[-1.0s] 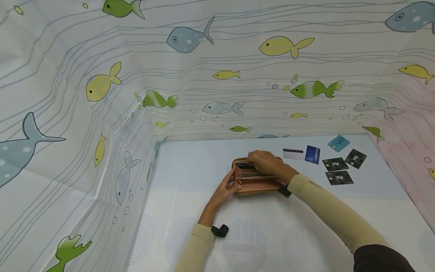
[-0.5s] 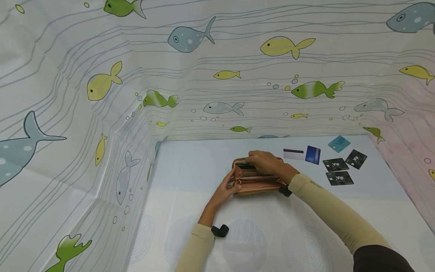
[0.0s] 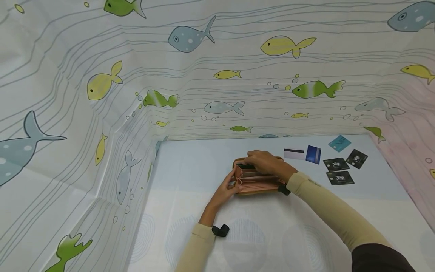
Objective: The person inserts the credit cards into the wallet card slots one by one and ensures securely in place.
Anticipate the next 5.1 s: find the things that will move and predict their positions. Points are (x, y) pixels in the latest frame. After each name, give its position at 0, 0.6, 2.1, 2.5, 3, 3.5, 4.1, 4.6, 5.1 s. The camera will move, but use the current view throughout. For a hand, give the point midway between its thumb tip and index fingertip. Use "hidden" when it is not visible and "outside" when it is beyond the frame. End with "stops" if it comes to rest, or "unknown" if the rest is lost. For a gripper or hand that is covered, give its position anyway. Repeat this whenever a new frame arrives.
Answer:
right hand: (243, 165) (244, 164) (246, 162) (246, 162) (245, 163) (258, 158) (312, 158) (339, 170) (344, 177)

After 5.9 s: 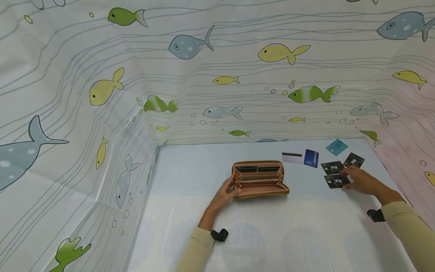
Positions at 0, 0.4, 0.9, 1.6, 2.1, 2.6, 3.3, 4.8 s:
black VIP card: (338, 181) (338, 181) (338, 180) (340, 185) (342, 184) (336, 176) (311, 163) (273, 157)
right hand: (340, 183) (340, 183) (341, 183) (341, 186) (348, 183) (341, 176) (317, 163) (277, 155)

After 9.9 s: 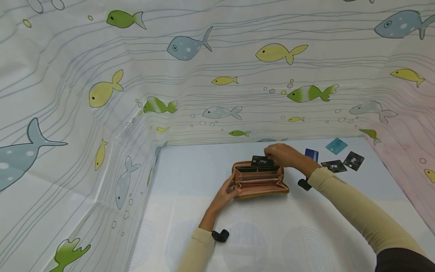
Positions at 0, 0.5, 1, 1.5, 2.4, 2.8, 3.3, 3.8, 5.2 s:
right hand: (264, 159) (266, 159) (270, 160) (272, 159) (268, 162) (270, 162) (269, 163) (270, 163) (272, 170)

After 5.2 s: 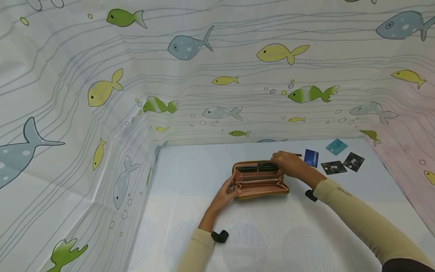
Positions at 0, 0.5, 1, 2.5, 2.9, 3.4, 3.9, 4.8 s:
right hand: (272, 170) (272, 171) (271, 171) (272, 168) (272, 168) (272, 167) (299, 158) (342, 158)

